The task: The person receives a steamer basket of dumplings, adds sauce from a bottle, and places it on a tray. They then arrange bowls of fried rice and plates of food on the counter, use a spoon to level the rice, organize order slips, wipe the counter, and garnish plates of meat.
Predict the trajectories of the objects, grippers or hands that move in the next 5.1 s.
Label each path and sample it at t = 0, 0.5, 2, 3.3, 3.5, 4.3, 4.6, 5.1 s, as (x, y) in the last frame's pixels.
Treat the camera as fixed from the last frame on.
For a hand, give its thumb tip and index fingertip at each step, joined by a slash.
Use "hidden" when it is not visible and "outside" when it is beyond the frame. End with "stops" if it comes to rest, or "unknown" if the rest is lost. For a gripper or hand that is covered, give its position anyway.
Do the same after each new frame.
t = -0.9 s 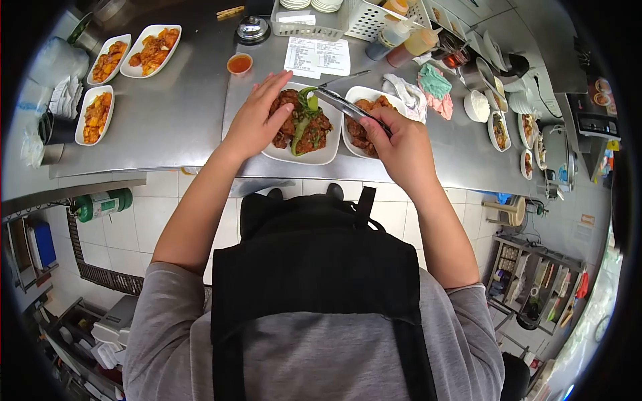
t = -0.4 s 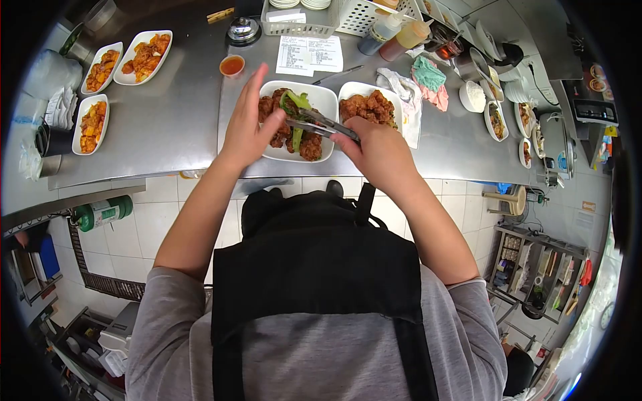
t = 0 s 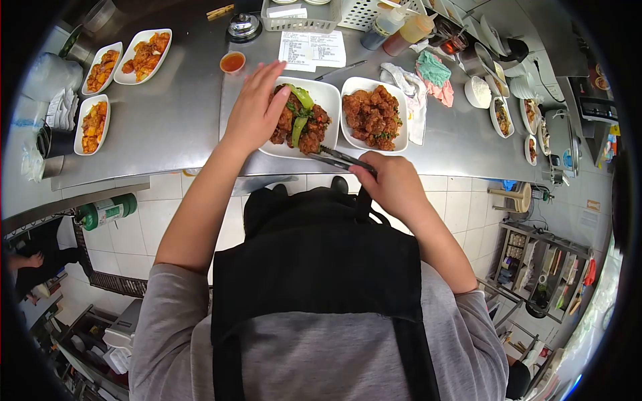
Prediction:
metal tongs: (343, 160) (348, 140) (495, 142) (542, 195) (512, 176) (451, 136) (462, 136) (487, 146)
white square plate of fried meat with a thin green chili: (532, 149) (532, 149) (532, 149) (530, 168) (487, 156) (440, 125) stops
thin green chili: hidden hidden hidden hidden hidden hidden (456, 128) (475, 140)
left hand: (281, 91)/(282, 66) (288, 94)/(299, 88) (398, 156)/(414, 138) (449, 158)/(450, 153) (462, 160)/(461, 152) (438, 156)/(429, 121) (444, 158)/(441, 116) (454, 155)/(454, 112)
right hand: (356, 171)/(368, 169) (355, 156)/(372, 154) (496, 153)/(486, 155) (529, 188)/(529, 191) (497, 179)/(499, 181) (463, 148)/(465, 144) (477, 147)/(480, 145) (497, 156)/(499, 153)

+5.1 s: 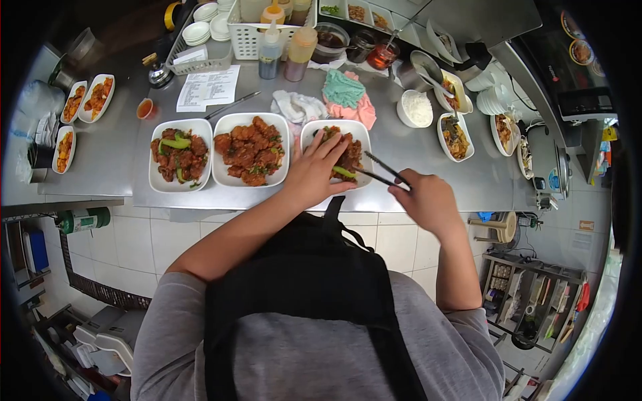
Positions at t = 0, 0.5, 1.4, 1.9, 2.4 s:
white square plate of fried meat with a thin green chili: (340, 152) (340, 152) (343, 155) (344, 161) (267, 172)
green cloth: (343, 89) (343, 89) (390, 166) (388, 177) (371, 179)
thin green chili: (344, 172) (344, 172) (344, 168) (332, 171) (202, 202)
left hand: (348, 188)/(343, 135) (319, 200)/(312, 199) (313, 159)/(306, 145) (318, 168)/(307, 146) (220, 184)/(224, 156)
right hand: (400, 185)/(408, 181) (395, 70)/(402, 61) (372, 133)/(365, 124) (387, 189)/(377, 179) (368, 191)/(377, 174)

